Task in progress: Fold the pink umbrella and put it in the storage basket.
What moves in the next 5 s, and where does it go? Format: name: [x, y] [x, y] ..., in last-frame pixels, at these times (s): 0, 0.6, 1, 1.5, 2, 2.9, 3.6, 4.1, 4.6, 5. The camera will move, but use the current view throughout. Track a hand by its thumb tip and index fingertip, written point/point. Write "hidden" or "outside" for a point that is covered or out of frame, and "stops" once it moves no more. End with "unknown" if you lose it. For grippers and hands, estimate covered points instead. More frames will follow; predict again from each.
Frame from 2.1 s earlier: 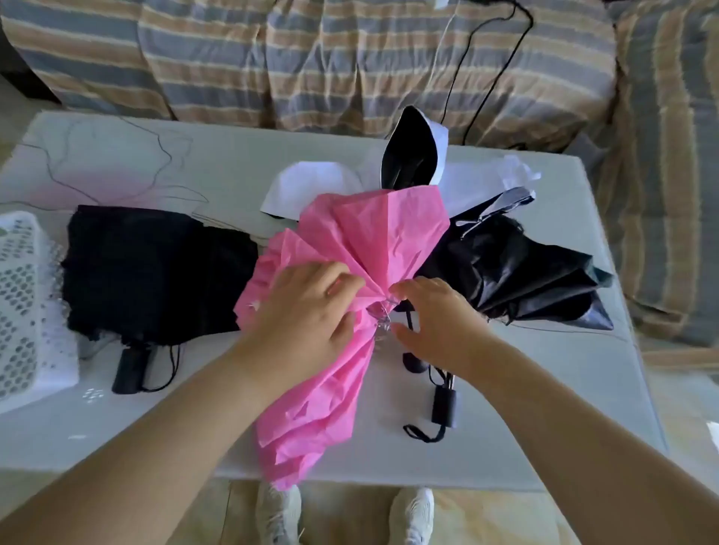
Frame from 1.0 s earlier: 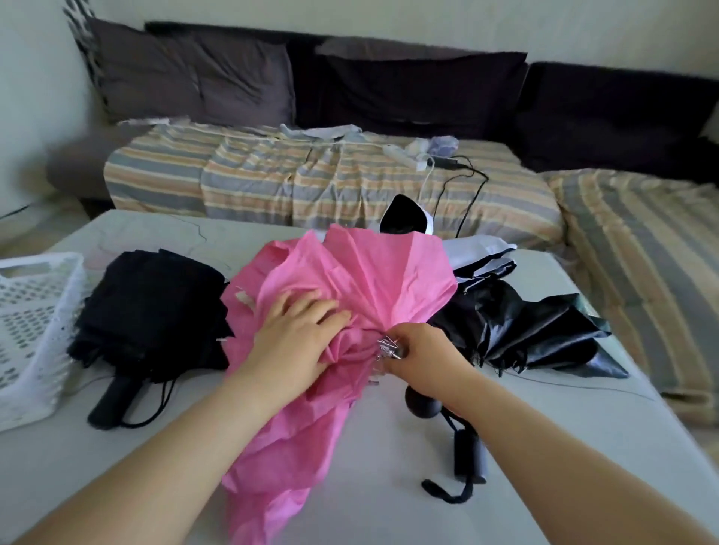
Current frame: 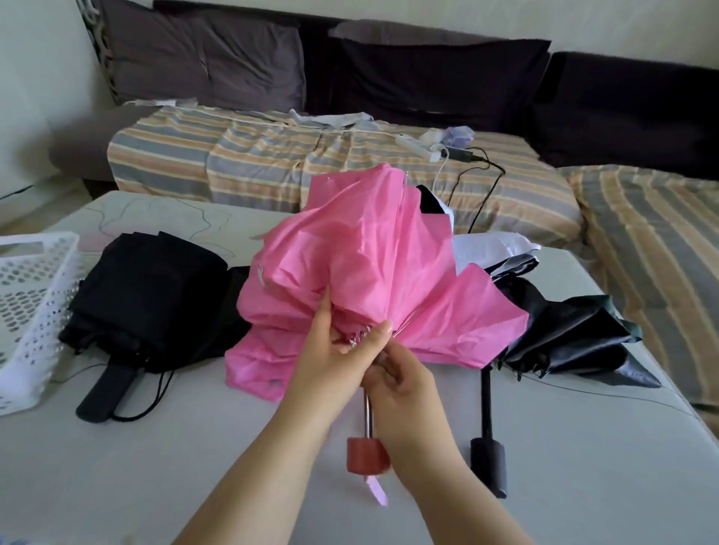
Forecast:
pink folding umbrella: [362, 287] [367, 332] [402, 328] [439, 316] [425, 313] [372, 331] [395, 317] [381, 315] [409, 305] [419, 308]
left hand: [392, 326]/[348, 281] [374, 376]/[351, 312] [433, 414]/[417, 344] [432, 431]/[414, 406] [420, 463]/[393, 371] [376, 456]/[396, 407] [406, 465]/[402, 399] [374, 453]/[414, 382] [388, 457]/[408, 393] [399, 458]/[419, 375]
right hand: [366, 372]/[348, 340] [375, 348]/[403, 282] [389, 348]/[426, 284] [432, 348]/[453, 298] [419, 346]/[445, 299] [388, 343]/[407, 294] [409, 350]/[424, 306] [418, 328]/[398, 307] [406, 347]/[427, 308] [400, 349]/[431, 293]

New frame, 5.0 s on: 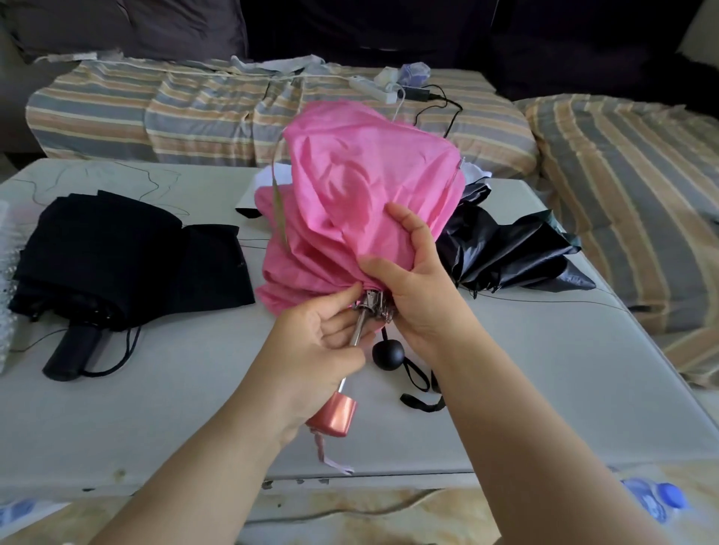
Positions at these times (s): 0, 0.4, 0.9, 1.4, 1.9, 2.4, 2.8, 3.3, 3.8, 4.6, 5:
pink folding umbrella: [359, 219] [382, 216] [406, 207] [383, 213] [403, 212] [366, 212] [359, 213] [353, 220] [347, 219] [385, 272] [388, 321]
left hand: [357, 360]/[370, 286] [403, 351]/[370, 302] [392, 367]/[384, 275] [385, 369]/[400, 273] [402, 346]/[372, 363] [380, 342]/[362, 352] [394, 336]/[368, 345] [377, 325]/[364, 315] [357, 304]/[361, 309] [372, 342]/[360, 344] [319, 348]/[311, 354]
right hand: [350, 265]/[374, 210] [382, 275]/[416, 205] [402, 261]/[447, 196] [372, 240]/[381, 237] [397, 255]/[415, 233] [362, 258]/[375, 236] [371, 252]/[355, 221] [355, 259]/[348, 215] [392, 236]/[403, 177] [389, 326]/[355, 273] [343, 358]/[330, 280]

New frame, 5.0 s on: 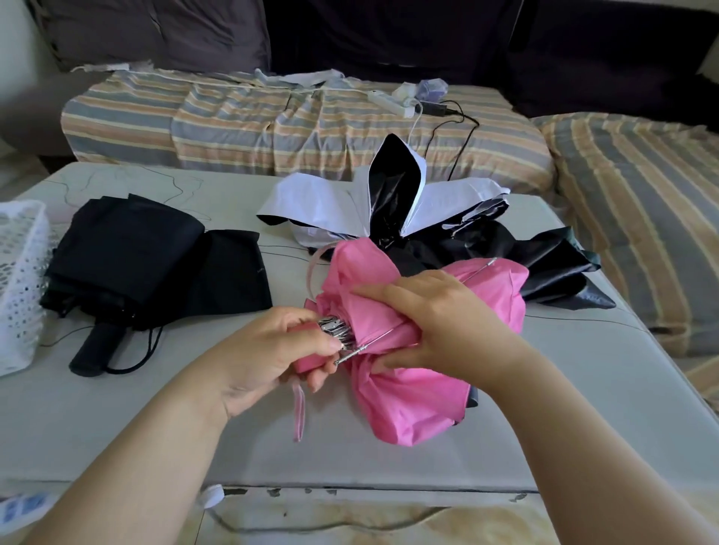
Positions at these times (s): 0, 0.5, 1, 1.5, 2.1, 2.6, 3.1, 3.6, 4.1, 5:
pink folding umbrella: [410, 331] [404, 335] [413, 354] [400, 335] [381, 339] [378, 344] [380, 344] [378, 340] [383, 340] [399, 350]
left hand: [343, 355]/[333, 361] [331, 343]/[323, 348] [330, 352]/[324, 371] [327, 330]/[328, 339] [328, 332]/[317, 325] [306, 332]/[313, 338] [309, 339]/[313, 348] [341, 331]/[328, 344] [321, 331]/[325, 323] [350, 340]/[337, 307]
right hand: [363, 366]/[352, 289] [362, 313]/[338, 290] [339, 377]/[341, 314] [350, 327]/[362, 319] [347, 334]/[342, 334] [335, 370]/[346, 353] [323, 382]/[328, 328] [334, 344]/[334, 312] [331, 339]/[337, 292] [333, 343]/[367, 330]

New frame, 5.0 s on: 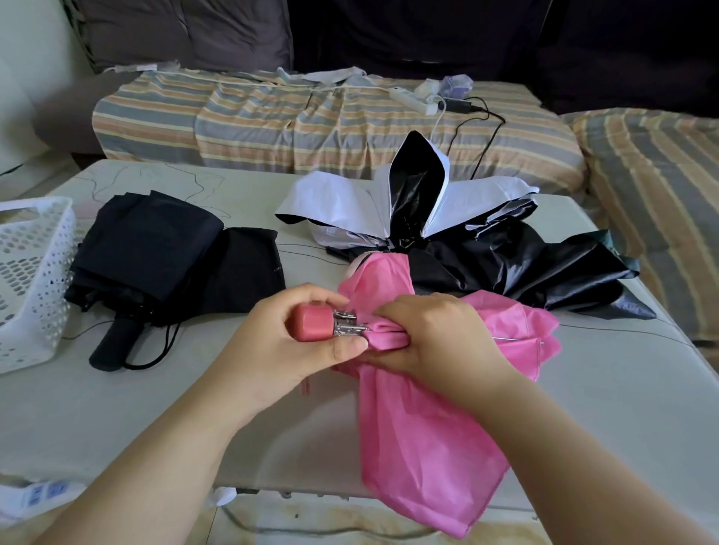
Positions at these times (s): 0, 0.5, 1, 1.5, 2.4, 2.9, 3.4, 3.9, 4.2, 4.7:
pink folding umbrella: [421, 360] [416, 362] [415, 359] [409, 350] [376, 321] [398, 253] [394, 226] [383, 234] [365, 225] [373, 224]
left hand: [369, 347]/[355, 311] [361, 349]/[347, 331] [333, 311]/[338, 314] [294, 283]/[301, 322] [319, 319]/[320, 335] [425, 356]/[399, 338] [391, 288]/[393, 277] [350, 264]/[357, 284] [328, 263]/[337, 280] [343, 278]/[347, 267]
right hand: [351, 348]/[386, 335] [337, 388]/[338, 301] [344, 358]/[342, 320] [329, 349]/[340, 326] [335, 343]/[338, 275] [390, 258]/[415, 269] [429, 244]/[451, 209] [497, 238]/[491, 253] [501, 241]/[497, 219] [501, 236]/[510, 245]

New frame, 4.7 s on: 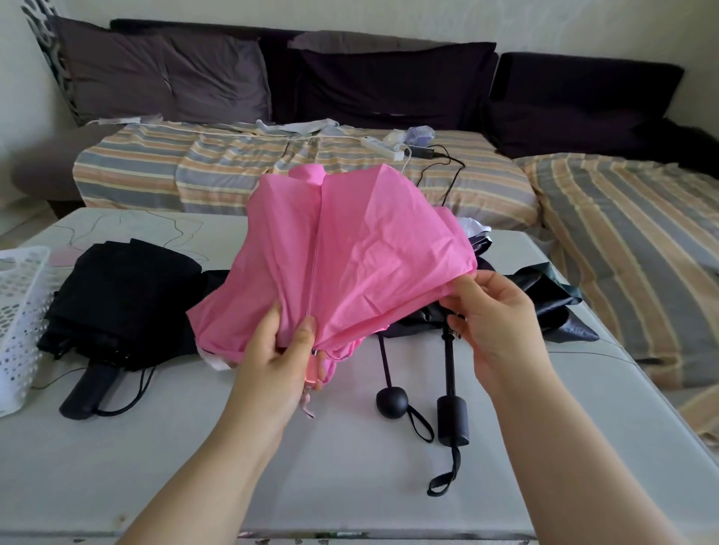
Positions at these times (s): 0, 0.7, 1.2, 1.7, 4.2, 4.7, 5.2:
pink folding umbrella: [335, 267] [337, 276] [342, 271] [323, 266] [316, 283] [329, 284] [351, 294]
left hand: [309, 316]/[313, 306] [304, 314]/[311, 318] [320, 320]/[311, 311] [309, 320]/[295, 299] unknown
right hand: [445, 275]/[452, 282] [431, 303]/[431, 275] [448, 287]/[442, 297] [434, 270]/[422, 253] [333, 324]/[288, 299] [400, 184]/[390, 183] [383, 161]/[386, 165]

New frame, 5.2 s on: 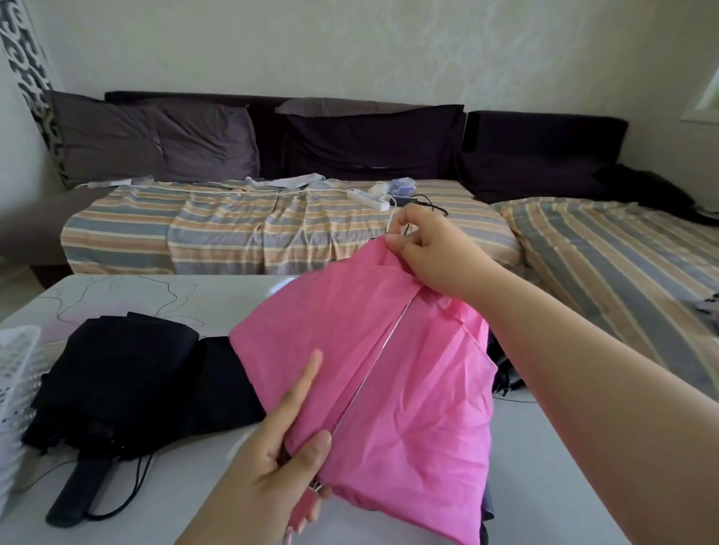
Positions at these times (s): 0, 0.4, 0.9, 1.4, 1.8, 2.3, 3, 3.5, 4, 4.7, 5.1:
pink folding umbrella: [371, 376] [358, 354] [339, 356] [315, 339] [321, 341] [318, 343] [346, 355] [347, 348] [348, 352] [303, 341] [327, 343]
left hand: [338, 429]/[325, 351] [333, 413]/[315, 347] [339, 397]/[342, 356] [302, 388]/[302, 351] [312, 387]/[307, 351] [316, 388]/[309, 348] [344, 405]/[356, 432] [344, 399]/[316, 348] [333, 399]/[351, 356] [305, 398]/[296, 338] [334, 411]/[319, 342]
right hand: [387, 237]/[391, 240] [334, 386]/[336, 349] [412, 294]/[420, 256] [426, 341]/[414, 377] [454, 336]/[426, 351] [411, 347]/[391, 326] [351, 411]/[279, 369] [345, 414]/[305, 371] [374, 392]/[331, 369] [398, 373]/[396, 368] [407, 360]/[434, 326]

